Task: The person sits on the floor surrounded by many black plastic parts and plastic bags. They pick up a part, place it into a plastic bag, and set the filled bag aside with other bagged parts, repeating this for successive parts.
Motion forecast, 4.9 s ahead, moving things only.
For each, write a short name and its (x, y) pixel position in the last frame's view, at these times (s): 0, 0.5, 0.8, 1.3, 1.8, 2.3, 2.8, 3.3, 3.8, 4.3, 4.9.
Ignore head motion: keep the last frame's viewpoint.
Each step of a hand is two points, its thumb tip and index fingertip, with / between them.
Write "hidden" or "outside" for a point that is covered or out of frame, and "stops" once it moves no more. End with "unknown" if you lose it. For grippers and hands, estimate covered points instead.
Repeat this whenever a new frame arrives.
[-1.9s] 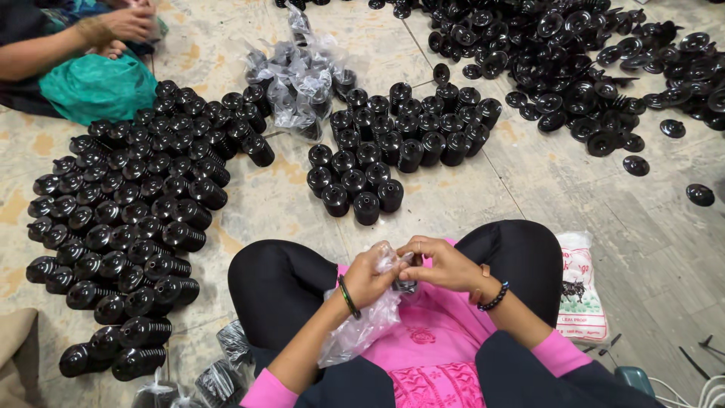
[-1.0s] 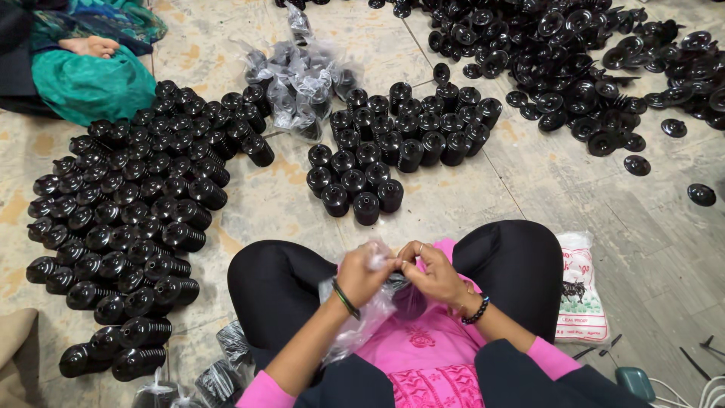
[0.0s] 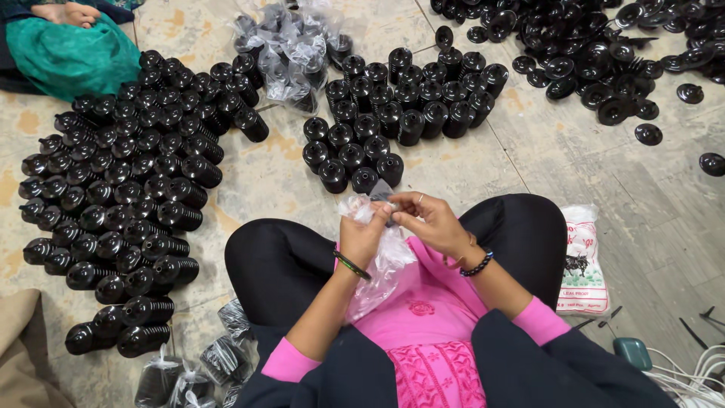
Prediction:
stack of black plastic discs: (383, 198) (392, 212) (411, 218) (396, 216) (396, 228) (390, 227) (392, 227) (389, 258) (395, 238) (385, 231) hidden
clear plastic bag: (382, 202) (392, 213) (406, 218) (397, 221) (394, 234) (390, 232) (391, 232) (387, 255) (393, 243) (382, 232) hidden
bunch of clear plastic bags: (377, 266) (369, 272) (366, 270) (352, 226) (352, 252) (364, 264) (372, 274) (364, 287) (370, 282) (372, 285) (321, 295)
left hand: (388, 205)/(390, 206) (380, 212)/(376, 223) (397, 216)/(397, 219) (400, 236)/(405, 226) (395, 236)/(393, 229) (396, 233)/(388, 232) (390, 231)/(387, 231) (384, 243)/(383, 244) (389, 245)/(388, 237) (380, 232)/(381, 236) (254, 298)/(251, 292)
right hand: (398, 215)/(391, 201) (411, 215)/(415, 214) (405, 234)/(406, 228) (417, 227)/(418, 222) (406, 234)/(406, 229) (402, 235)/(401, 230) (397, 237)/(400, 230) (395, 251)/(393, 247) (401, 242)/(403, 235) (390, 240)/(393, 235) (383, 218)/(384, 210)

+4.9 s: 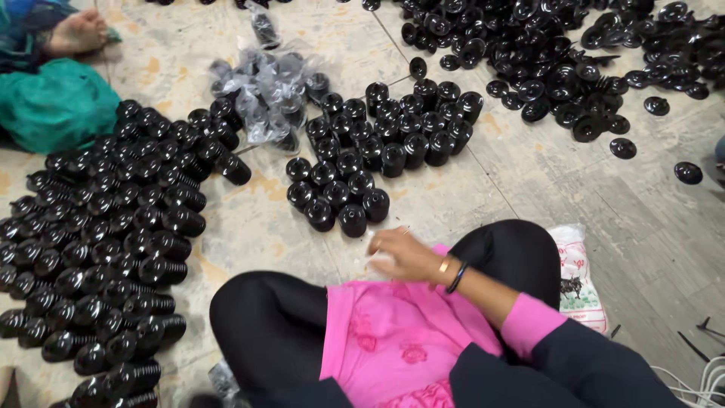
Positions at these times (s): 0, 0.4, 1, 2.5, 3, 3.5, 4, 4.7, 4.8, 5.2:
bunch of clear plastic bags: (318, 344) (291, 350) (446, 266) (404, 279) (371, 299) (340, 342) (379, 287) (387, 290) (388, 286) (345, 311)
stack of black plastic discs: hidden hidden hidden (392, 220) (392, 220) (392, 220) (392, 220) (396, 242) (401, 233) (418, 304)
clear plastic bag: hidden hidden hidden hidden (392, 265) (394, 294) (391, 240) (393, 244) (398, 237) (409, 292)
left hand: (247, 365)/(243, 357) (315, 346)/(314, 342) (469, 245)/(472, 234) (383, 231)/(379, 219) (379, 236)/(377, 247) (363, 284)/(372, 299) (370, 211)/(366, 218) (382, 238)/(373, 243) (382, 226)/(376, 234) (373, 250)/(377, 254)
right hand: (375, 263)/(375, 255) (474, 106)/(488, 106) (457, 110)/(461, 117) (406, 243)/(407, 244) (399, 234)/(395, 234) (413, 261)/(414, 273) (407, 213)/(408, 218) (401, 241)/(409, 239) (397, 238)/(402, 232) (420, 242)/(420, 244)

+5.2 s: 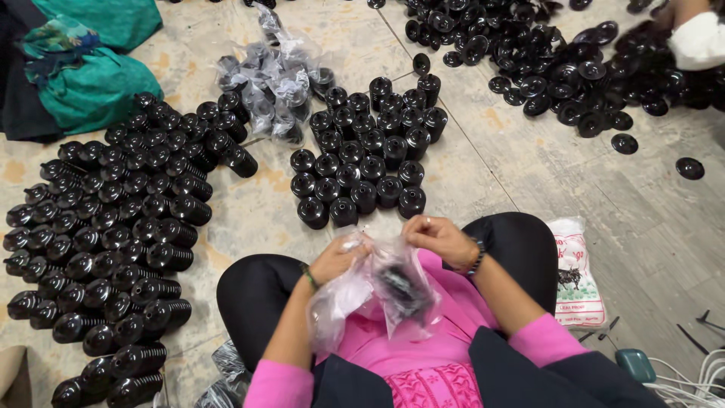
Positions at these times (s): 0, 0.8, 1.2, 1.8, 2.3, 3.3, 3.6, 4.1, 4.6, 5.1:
bunch of clear plastic bags: (338, 300) (360, 332) (365, 326) (350, 317) (372, 314) (364, 314) (345, 303) (341, 303) (342, 315) (362, 311)
stack of black plastic discs: (402, 289) (411, 290) (410, 313) (392, 287) (392, 272) (389, 282) (395, 284) (374, 265) (391, 301) (388, 282)
clear plastic bag: (400, 283) (402, 278) (403, 292) (388, 273) (391, 261) (389, 271) (393, 271) (378, 258) (389, 288) (384, 269)
left hand: (366, 243)/(370, 247) (403, 290)/(404, 280) (395, 266)/(390, 265) (388, 267)/(387, 267) (389, 268)/(394, 267) (384, 263)/(382, 269) (391, 273)/(387, 265) (388, 270)/(382, 269) (387, 274)/(382, 273) (379, 261)/(382, 265)
right hand: (411, 236)/(412, 238) (410, 270)/(408, 265) (398, 278)/(392, 259) (398, 275)/(398, 273) (400, 272)/(395, 260) (392, 274)/(396, 270) (402, 263)/(400, 259) (393, 268)/(392, 262) (395, 277)/(396, 275) (391, 268)/(389, 260)

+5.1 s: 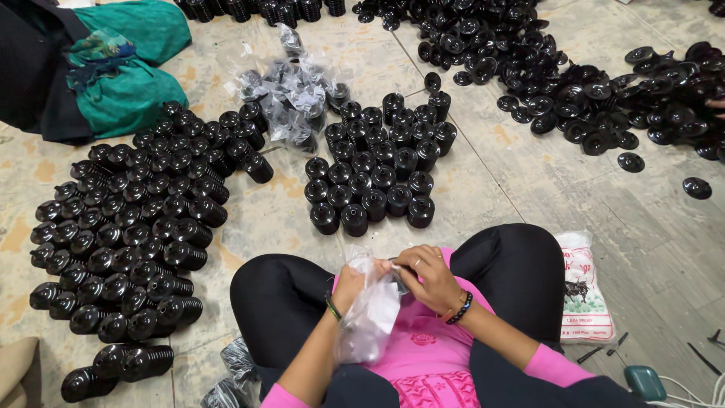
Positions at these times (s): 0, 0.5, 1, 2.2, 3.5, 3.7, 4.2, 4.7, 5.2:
bunch of clear plastic bags: (368, 315) (329, 323) outside (392, 300) (388, 264) (388, 278) (395, 283) (357, 298) (384, 299)
stack of black plastic discs: (397, 278) (374, 272) hidden hidden hidden hidden hidden hidden hidden
clear plastic bag: (392, 273) (374, 272) hidden hidden hidden hidden hidden hidden hidden
stack of black plastic discs: (420, 212) (420, 212) (418, 212) (373, 232) (401, 232) (387, 244) (388, 239) (395, 260) (396, 271)
clear plastic bag: hidden hidden hidden (394, 269) (397, 236) (387, 243) (388, 244) (394, 257) (394, 277)
left hand: (387, 266)/(389, 270) (358, 271)/(351, 270) (208, 371)/(192, 363) (383, 244)/(388, 256) (370, 232)/(377, 240) (369, 247)/(364, 247) (360, 222)/(367, 220) (373, 251)/(375, 244) (377, 251)/(390, 257)
right hand: (398, 272)/(397, 264) (390, 274)/(395, 272) (410, 225)/(430, 199) (404, 230)/(404, 238) (382, 237)/(380, 228) (393, 238)/(394, 237) (394, 219)/(392, 219) (421, 237)/(423, 241) (412, 283)/(410, 282)

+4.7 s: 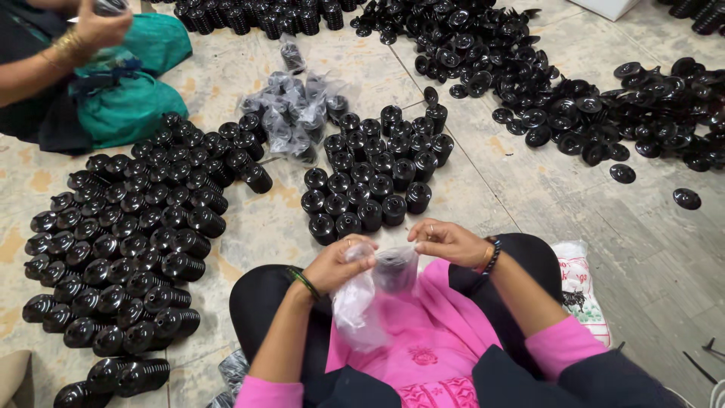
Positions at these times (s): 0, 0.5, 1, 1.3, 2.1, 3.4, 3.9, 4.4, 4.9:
bunch of clear plastic bags: (357, 308) (384, 309) (396, 324) (389, 321) (372, 320) (361, 325) (369, 314) (372, 323) (357, 313)
stack of black plastic discs: (394, 270) (395, 280) (413, 280) (409, 293) (404, 293) (384, 278) (397, 268) (394, 278) (399, 300)
clear plastic bag: (393, 266) (393, 286) (407, 279) (403, 282) (399, 286) (382, 277) (397, 273) (390, 278) (395, 295)
left hand: (372, 261)/(374, 254) (377, 261)/(389, 266) (410, 287)/(404, 276) (393, 275)/(383, 276) (396, 267)/(392, 263) (379, 267)/(384, 273) (397, 281)/(389, 277) (390, 285)/(388, 278) (394, 287)/(388, 282)
right hand: (420, 246)/(422, 251) (412, 293)/(409, 291) (410, 270)/(407, 265) (400, 285)/(392, 266) (406, 274)/(404, 270) (397, 289)/(397, 282) (407, 282)/(396, 266) (404, 295)/(401, 290) (403, 286)/(404, 281)

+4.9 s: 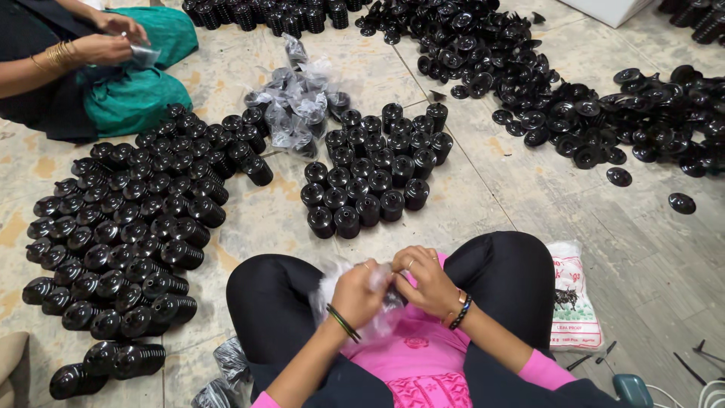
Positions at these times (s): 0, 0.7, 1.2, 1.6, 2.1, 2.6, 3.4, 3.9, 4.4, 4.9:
bunch of clear plastic bags: (351, 304) (312, 347) (231, 397) (343, 263) (357, 287) (323, 361) (374, 279) (349, 303) (361, 321) (363, 308)
stack of black plastic discs: (393, 292) (338, 291) hidden hidden hidden hidden hidden hidden hidden hidden
clear plastic bag: (390, 287) (334, 292) hidden hidden hidden hidden hidden hidden hidden hidden
stack of black plastic discs: (416, 194) (416, 194) (417, 198) (382, 249) (382, 249) (382, 249) (386, 242) (388, 243) (406, 274) (395, 277)
clear plastic bag: hidden hidden hidden hidden (378, 257) (380, 309) (381, 242) (389, 250) (395, 270) (389, 271)
left hand: (389, 280)/(383, 275) (304, 307)/(295, 304) (219, 351)/(220, 345) (343, 213)/(343, 209) (363, 231)/(364, 244) (357, 307)/(367, 301) (371, 224)/(370, 225) (366, 258)/(363, 262) (395, 280)/(395, 276) (386, 267)/(378, 266)
right hand: (398, 279)/(399, 273) (378, 275)/(380, 273) (411, 209)/(417, 183) (382, 237)/(384, 212) (395, 228)/(393, 234) (419, 300)/(417, 305) (392, 225)/(387, 229) (417, 259)/(425, 261) (403, 259)/(404, 258) (397, 272)/(398, 267)

